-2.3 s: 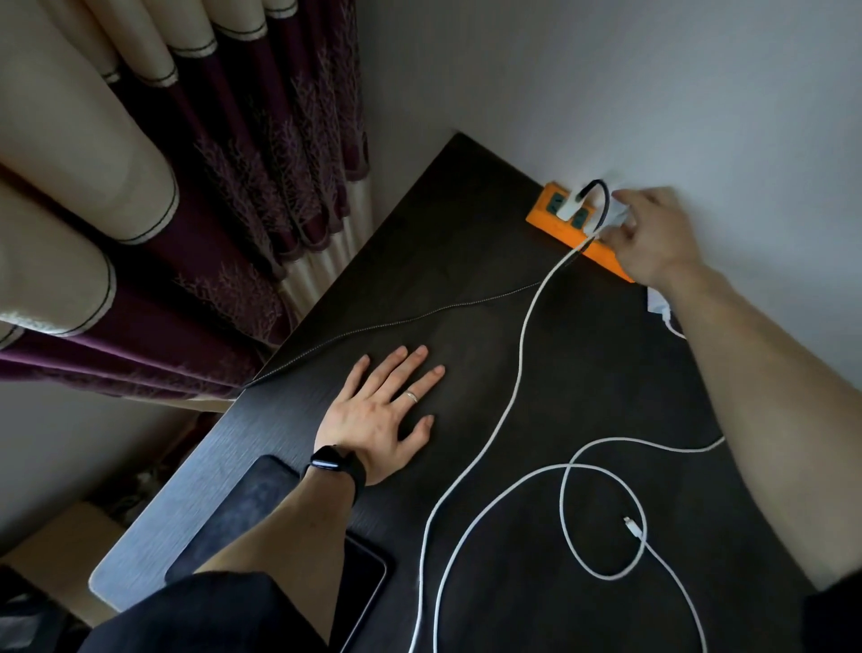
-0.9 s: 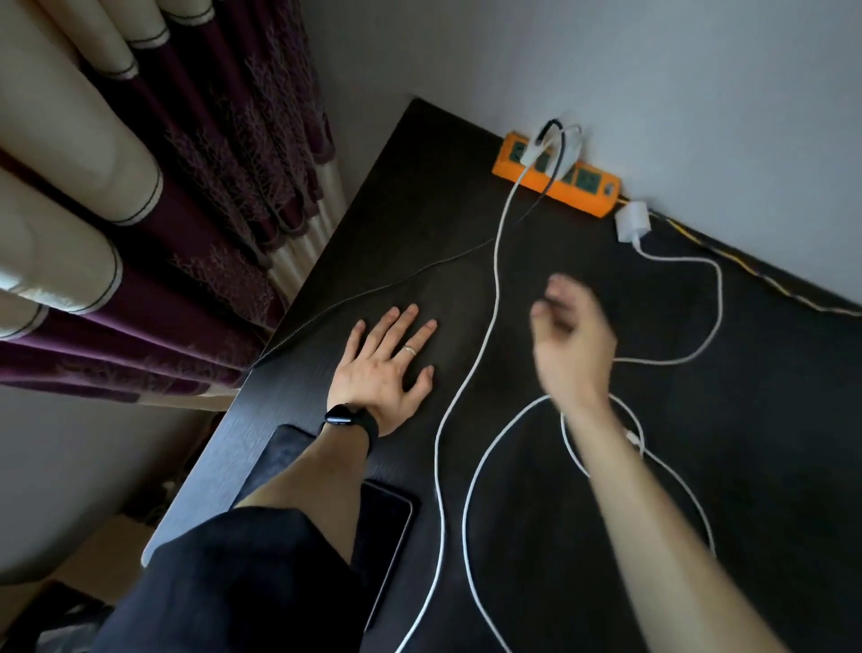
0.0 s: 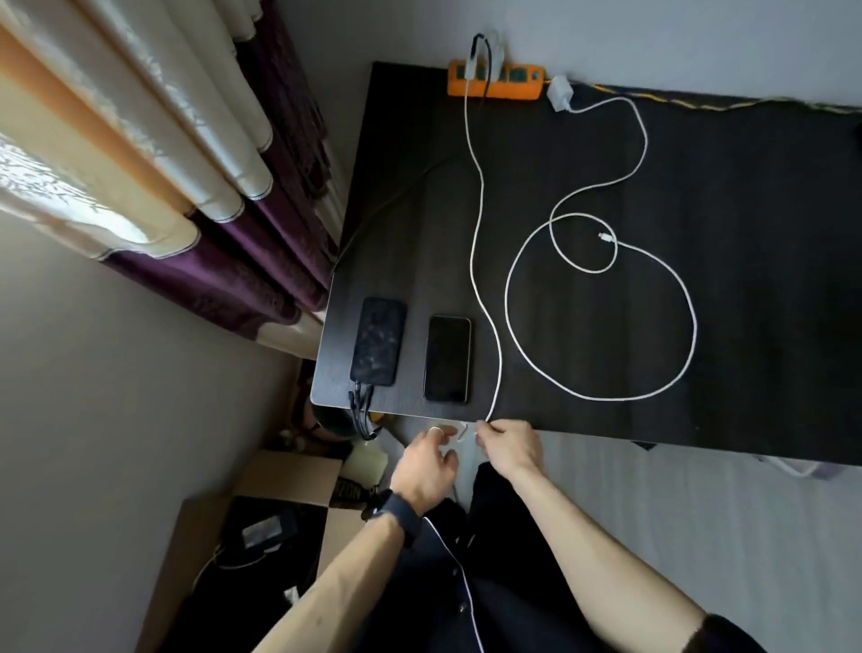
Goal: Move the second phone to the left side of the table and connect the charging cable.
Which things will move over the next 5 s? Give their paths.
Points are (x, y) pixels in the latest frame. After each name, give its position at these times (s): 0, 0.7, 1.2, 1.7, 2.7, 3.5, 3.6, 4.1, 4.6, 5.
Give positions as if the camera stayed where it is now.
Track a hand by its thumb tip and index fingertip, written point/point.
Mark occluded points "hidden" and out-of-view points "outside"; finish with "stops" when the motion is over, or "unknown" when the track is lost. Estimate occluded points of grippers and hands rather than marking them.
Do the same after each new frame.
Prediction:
black phone with silver rim: (448, 358) (448, 358) (448, 358) (448, 358) (446, 350) (471, 381) (467, 376) (439, 353) (447, 342) (452, 348)
white charging cable: (481, 303) (472, 271) (469, 288) (464, 297) (513, 307) (472, 288) (475, 287) (480, 294) (464, 282) (459, 293)
left hand: (451, 453)/(453, 433) (462, 367)/(477, 366) (459, 418)/(464, 420) (491, 442)/(489, 442) (469, 388)/(439, 338) (504, 390)/(494, 395) (494, 381)/(484, 383) (422, 368)/(427, 346) (427, 359)/(418, 344) (431, 366)/(427, 350)
right hand: (478, 422)/(482, 450) (531, 444)/(497, 468) (538, 418)/(537, 406) (539, 404)/(541, 394) (557, 461)/(551, 476) (489, 417)/(502, 432) (496, 409)/(532, 444) (532, 397)/(508, 397) (508, 413)/(497, 430) (510, 421)/(505, 433)

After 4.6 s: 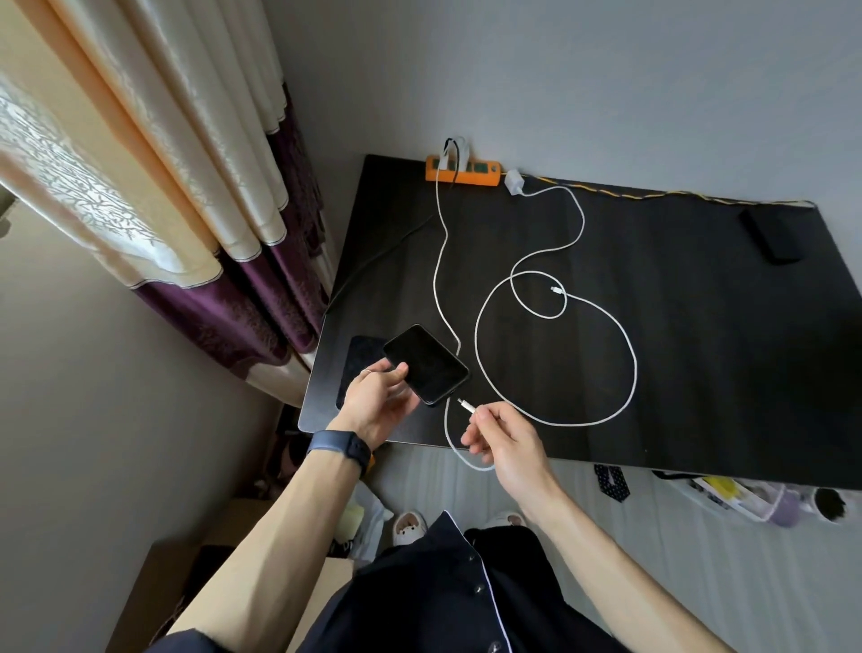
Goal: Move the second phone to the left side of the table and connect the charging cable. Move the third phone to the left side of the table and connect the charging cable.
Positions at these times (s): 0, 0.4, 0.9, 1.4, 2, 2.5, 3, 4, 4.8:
black phone with silver rim: (426, 364) (431, 368) (440, 373) (443, 371) (438, 379) (405, 412) (415, 390) (418, 383) (407, 381)
white charging cable: (439, 307) (436, 314) (437, 314) (436, 306) (441, 316) (452, 324) (455, 317) stops
left hand: (409, 374)/(402, 361) (413, 379)/(409, 366) (422, 383)/(423, 370) (425, 379)/(402, 338) (418, 388)/(395, 347) (385, 411)/(387, 365) (396, 382)/(404, 344) (437, 407)/(408, 366) (493, 383)/(488, 355)
right hand: (477, 412)/(468, 427) (479, 416)/(475, 427) (479, 418)/(475, 427) (481, 427)/(482, 440) (471, 431)/(476, 447) (440, 471)/(446, 476) (439, 418)/(443, 390) (453, 448)/(465, 404) (566, 411)/(560, 396)

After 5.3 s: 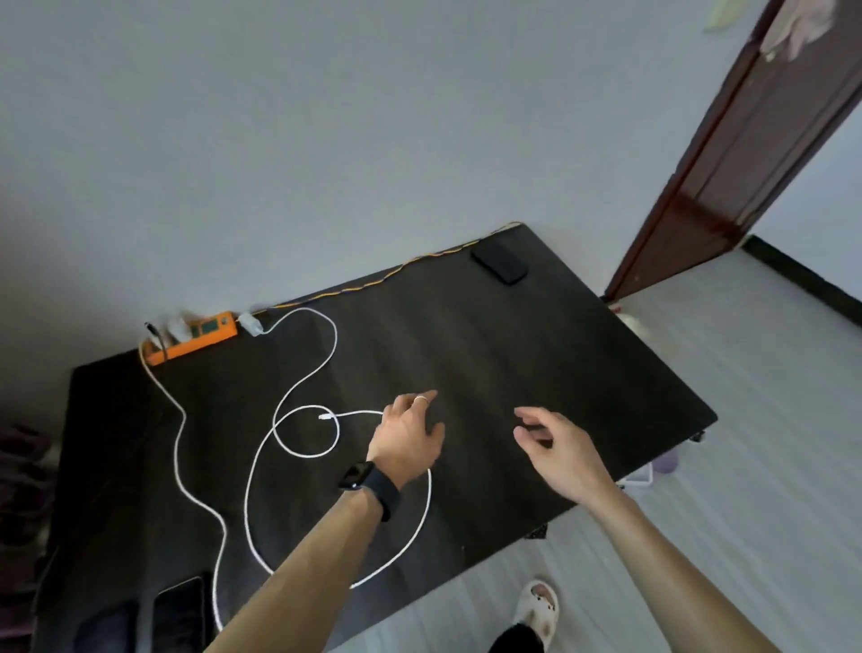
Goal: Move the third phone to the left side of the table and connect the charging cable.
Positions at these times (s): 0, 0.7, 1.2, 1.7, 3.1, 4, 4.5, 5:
large black phone: (498, 261) (498, 261) (497, 251) (505, 279) (459, 499) (301, 574) (307, 567) (322, 588)
left hand: (439, 425)/(430, 393) (522, 314)/(517, 286) (510, 268)/(537, 249) (522, 296)/(546, 273) (485, 525)/(423, 473) (324, 560)/(263, 587) (328, 556)/(261, 573) (318, 531)/(265, 513)
right hand: (517, 432)/(513, 412) (587, 347)/(593, 323) (585, 350)/(595, 329) (587, 353)/(597, 332) (458, 463)/(473, 481) (434, 513)/(438, 501) (439, 520)/(444, 503) (404, 516)/(421, 501)

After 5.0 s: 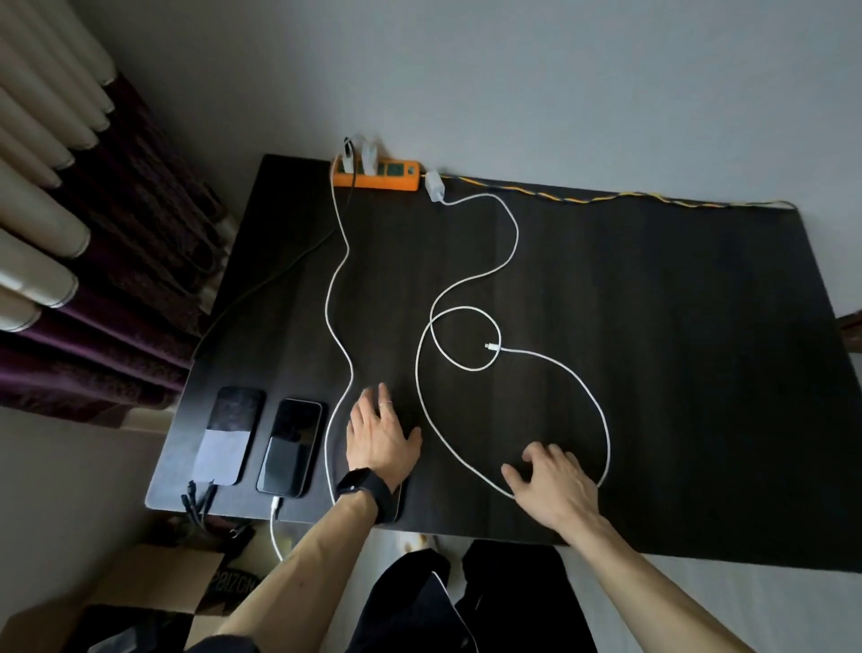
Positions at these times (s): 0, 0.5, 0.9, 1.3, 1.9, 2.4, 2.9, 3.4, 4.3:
white charger plug: (434, 186) (434, 186) (434, 186) (436, 183) (426, 176) (408, 163) (391, 165) (387, 162) (387, 158)
left hand: (418, 427)/(378, 383) (412, 298)/(397, 266) stops
right hand: (505, 464)/(523, 457) (461, 283)/(473, 271) (437, 217)/(449, 198) (429, 189)/(448, 184) (427, 168)/(428, 165) (409, 148)/(409, 152) (379, 145)/(390, 140) (378, 161)/(393, 147) (463, 310)/(472, 289)

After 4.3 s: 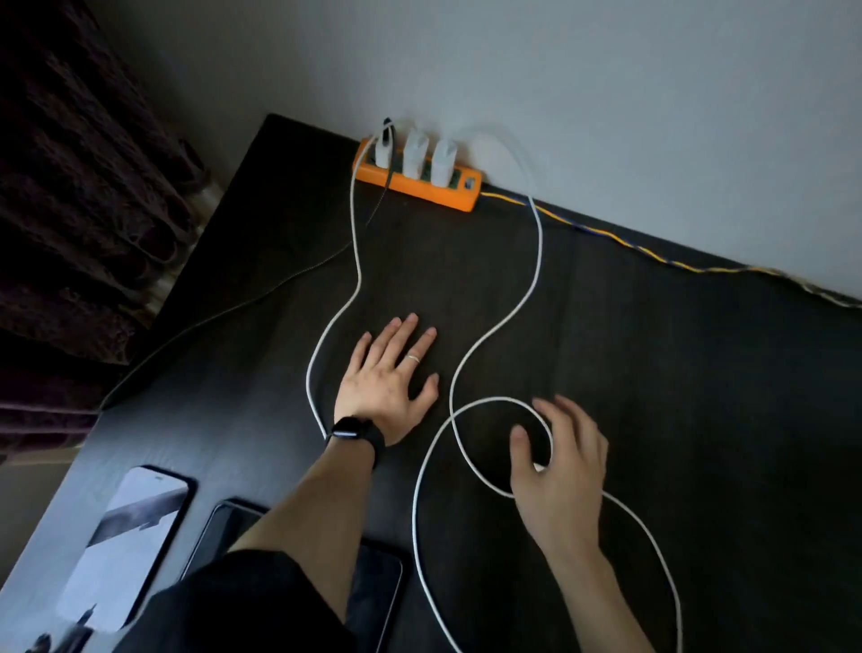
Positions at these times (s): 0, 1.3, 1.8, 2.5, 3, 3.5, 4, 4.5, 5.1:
large black phone: (370, 602) outside outside outside outside outside outside outside outside
long looped white charging cable: (415, 512) outside outside outside outside outside outside outside outside
left hand: (434, 374)/(427, 325) outside outside outside outside outside outside outside outside
right hand: (514, 436)/(533, 404) outside outside unknown

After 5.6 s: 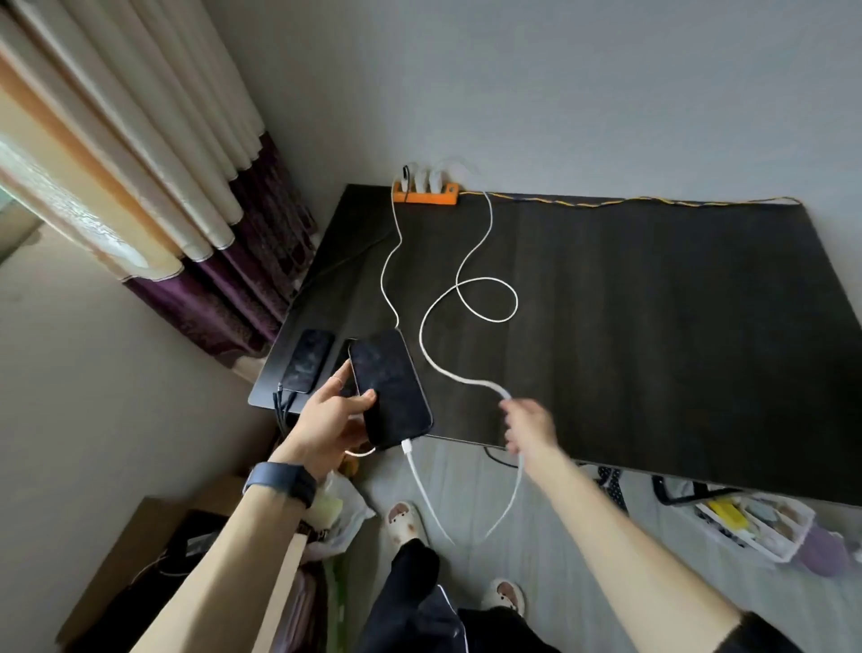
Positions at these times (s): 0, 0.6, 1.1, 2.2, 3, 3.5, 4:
large black phone: (391, 389) (429, 385) (422, 371) (399, 377) stops
long looped white charging cable: (438, 368) (566, 359) (526, 344) stops
left hand: (377, 399)/(372, 359) (416, 391)/(414, 356) (398, 372)/(402, 353) (350, 401)/(361, 360) (350, 393)/(355, 360) (346, 389)/(355, 356) (463, 431)/(464, 392)
right hand: (503, 405)/(501, 407) (555, 464)/(591, 467) (430, 383)/(435, 389) (406, 385)/(421, 392) (386, 402)/(408, 363) (409, 396)/(425, 363) (552, 429)/(577, 412)

